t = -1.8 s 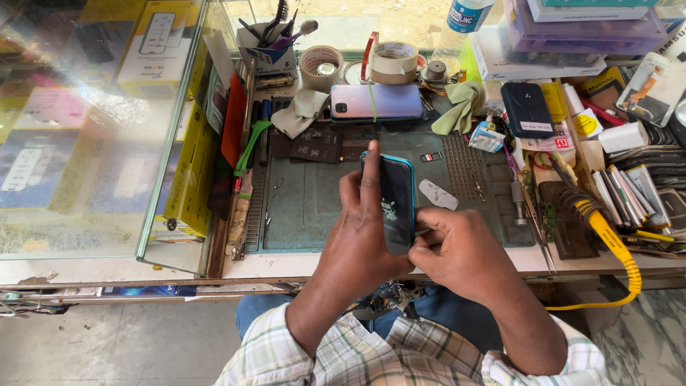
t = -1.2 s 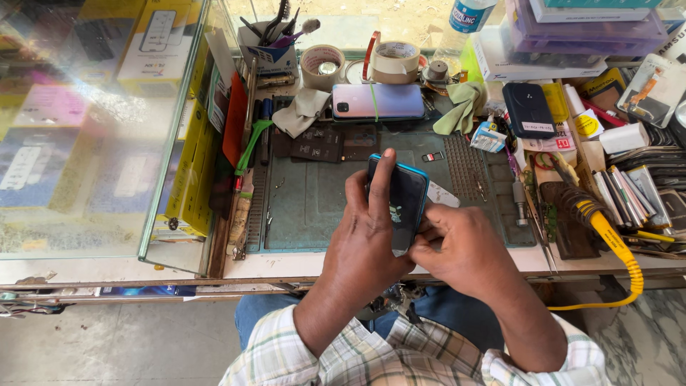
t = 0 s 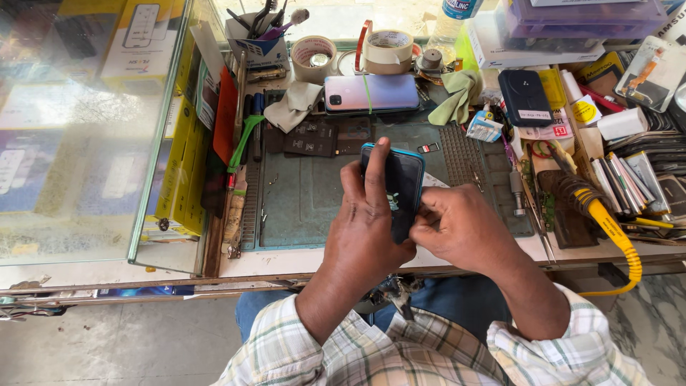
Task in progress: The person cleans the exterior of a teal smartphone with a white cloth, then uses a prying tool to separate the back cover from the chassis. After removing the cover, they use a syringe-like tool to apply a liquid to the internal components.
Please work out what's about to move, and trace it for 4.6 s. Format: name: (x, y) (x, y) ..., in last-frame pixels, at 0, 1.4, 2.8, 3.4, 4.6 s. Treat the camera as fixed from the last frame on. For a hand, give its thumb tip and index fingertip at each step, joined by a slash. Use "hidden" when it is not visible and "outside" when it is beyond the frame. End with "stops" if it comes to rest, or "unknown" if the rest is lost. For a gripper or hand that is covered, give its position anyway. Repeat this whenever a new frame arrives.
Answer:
smartphone body: (399, 193) (396, 184) (354, 194) (349, 197) (352, 207)
teal phone back cover: (419, 184) (424, 161) (361, 186) (354, 184) (355, 197)
left hand: (405, 238)/(373, 138) (372, 227)/(370, 132) (333, 162)/(305, 156) (314, 176)/(297, 161) (325, 178)/(296, 173)
right hand: (414, 227)/(418, 223) (442, 199)/(436, 166) (385, 235)/(386, 209) (423, 193)/(437, 177) (430, 203)/(440, 190)

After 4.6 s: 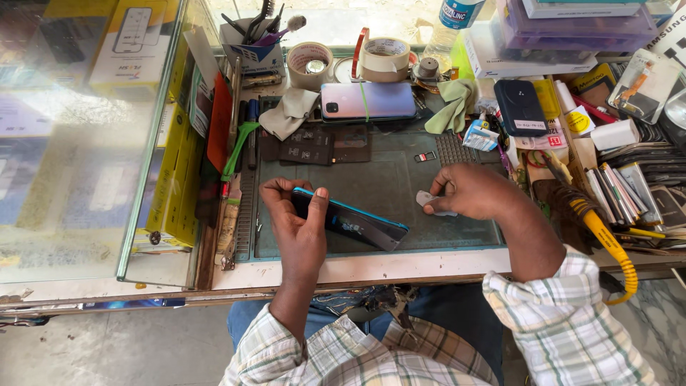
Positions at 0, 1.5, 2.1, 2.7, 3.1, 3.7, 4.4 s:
teal phone back cover: (354, 209) (359, 193) (353, 191) (346, 194) (339, 200) (357, 212) (350, 198)
flat gray prying tool: (434, 203) (411, 206) (393, 202) (372, 198) (362, 202) (446, 207) (442, 208)
left hand: (323, 190)/(293, 185) (334, 174)/(317, 172) (334, 175)/(319, 174) (327, 180)/(316, 173) (322, 193)/(308, 170) (327, 196)/(312, 164) (306, 197)/(346, 164)
right hand: (427, 212)/(437, 199) (405, 212)/(401, 201) (373, 203)/(371, 194) (363, 200)/(363, 191) (351, 204)/(353, 197) (415, 210)/(407, 183) (363, 248)/(361, 183)

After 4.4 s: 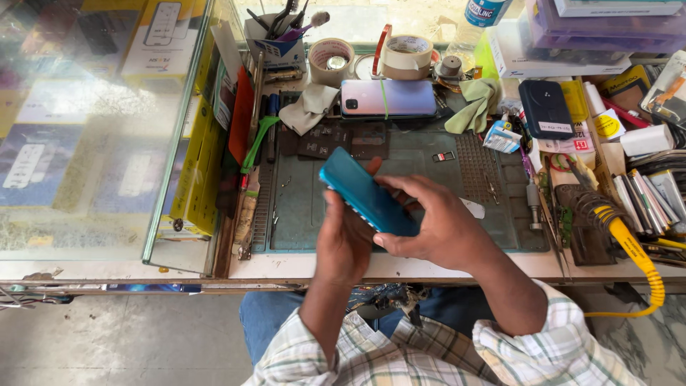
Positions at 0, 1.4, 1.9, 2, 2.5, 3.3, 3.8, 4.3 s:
smartphone body: (364, 204) (357, 216) (362, 219) (363, 220) (364, 221) (350, 205) (349, 205) (355, 209)
teal phone back cover: (369, 193) (365, 210) (369, 213) (370, 213) (372, 213) (351, 201) (351, 198) (361, 197)
left hand: (326, 190)/(366, 159) (312, 180)/(354, 158) (315, 184)/(354, 167) (314, 184)/(354, 168) (313, 185)/(346, 165) (290, 191)/(341, 156) (294, 184)/(340, 156) (295, 167)/(315, 152)
right hand: (379, 243)/(380, 179) (331, 202)/(321, 163) (337, 202)/(320, 169) (337, 201)/(321, 169) (337, 200)/(317, 168) (373, 265)/(390, 198) (375, 262)/(389, 197) (394, 234)/(398, 207)

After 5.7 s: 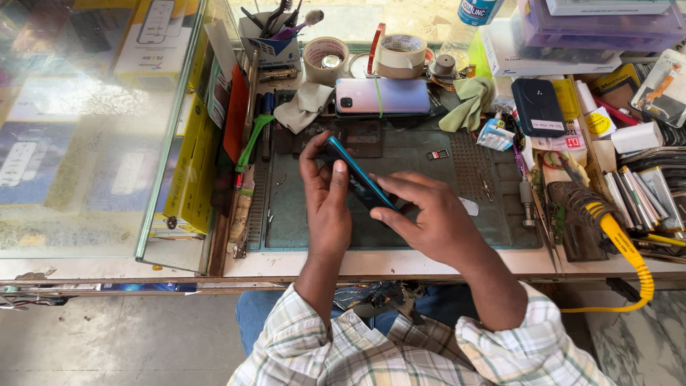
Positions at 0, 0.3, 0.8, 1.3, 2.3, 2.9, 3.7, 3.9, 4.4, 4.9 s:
teal phone back cover: (362, 175) (357, 186) (358, 183) (360, 181) (362, 170) (372, 191) (384, 218) (383, 218) (381, 218) hidden
flat gray prying tool: (467, 206) (467, 206) (450, 215) (456, 220) (425, 190) (420, 172) (432, 199) (432, 200) (425, 200) (425, 195)
left hand: (340, 161)/(323, 134) (315, 153)/(309, 145) (319, 158)/(319, 153) (321, 157)/(318, 155) (305, 151)/(321, 168) (318, 147)/(318, 133) (392, 194)/(315, 146) (411, 227)/(319, 152) (410, 223)/(332, 154) (410, 219)/(333, 150)
right hand: (375, 215)/(376, 177) (430, 213)/(434, 188) (448, 225)/(461, 205) (457, 229)/(472, 216) (420, 196)/(416, 182) (415, 178)/(414, 171) (416, 197)/(415, 192) (416, 197)/(418, 190) (416, 194)/(418, 194) (411, 183)/(417, 184)

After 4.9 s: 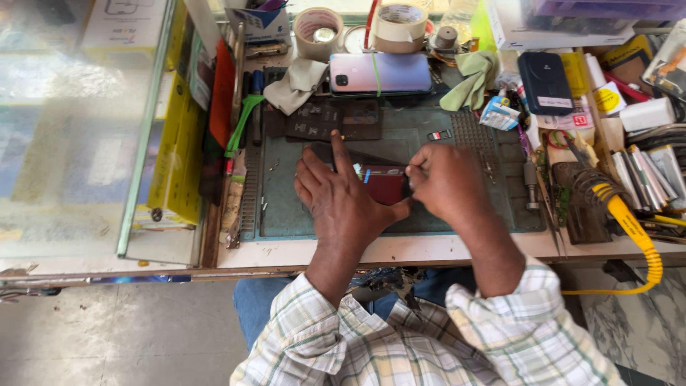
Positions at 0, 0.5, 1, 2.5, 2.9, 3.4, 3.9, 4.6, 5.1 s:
smartphone body: (362, 178) (360, 179) (362, 177) (372, 188) (372, 190) (372, 190) (372, 191) (370, 175) (333, 219)
flat gray prying tool: (426, 183) (429, 177) (424, 167) (371, 142) (349, 136) (344, 132) (431, 164) (433, 166) (436, 168)
left hand: (409, 206)/(328, 133) (406, 206)/(326, 133) (406, 209)/(327, 134) (396, 240)/(345, 132) (396, 239)/(341, 130) (399, 238)/(349, 129) (409, 238)/(343, 129) (383, 212)/(305, 126) (293, 204)/(287, 177)
right hand: (410, 168)/(416, 169) (414, 182)/(423, 176) (413, 171)/(416, 170) (359, 151)/(363, 143) (346, 142)/(344, 136) (347, 140)/(335, 129) (416, 170)/(438, 125) (401, 194)/(406, 169) (371, 255)/(356, 241)

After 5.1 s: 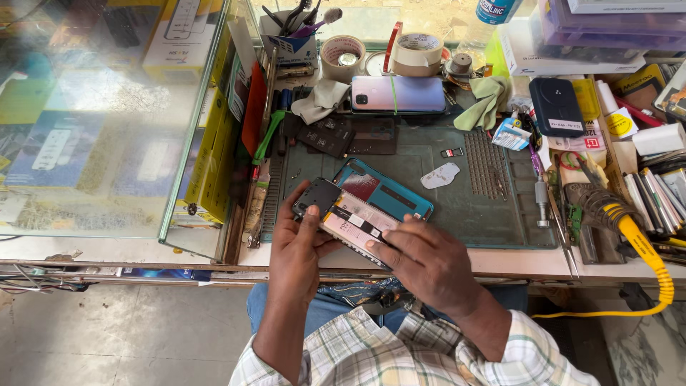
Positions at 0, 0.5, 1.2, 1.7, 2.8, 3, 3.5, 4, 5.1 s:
smartphone body: (348, 222) (322, 214) (334, 216) (336, 218) (339, 218) (338, 217) (343, 211) (398, 206) (406, 209)
teal phone back cover: (384, 193) (382, 199) (419, 195) (409, 192) (435, 178) (442, 154) (436, 147) stops
SIM card tray: (451, 152) (451, 152) (451, 152) hidden (457, 180) (464, 158) (461, 149) stops
left hand: (313, 207)/(308, 183) (288, 211)/(270, 185) (299, 213)/(283, 186) (301, 211)/(286, 183) (306, 212)/(292, 183) (308, 212)/(292, 183) (310, 206)/(295, 182) (359, 227)/(344, 190) (362, 214)/(358, 190)
right hand: (383, 258)/(370, 242) (393, 239)/(411, 181) (437, 226)/(442, 176) (451, 155)/(455, 147) (447, 209)/(460, 150) (453, 185)/(467, 131) (399, 248)/(409, 182) (437, 240)/(442, 180) (531, 214)/(553, 196)

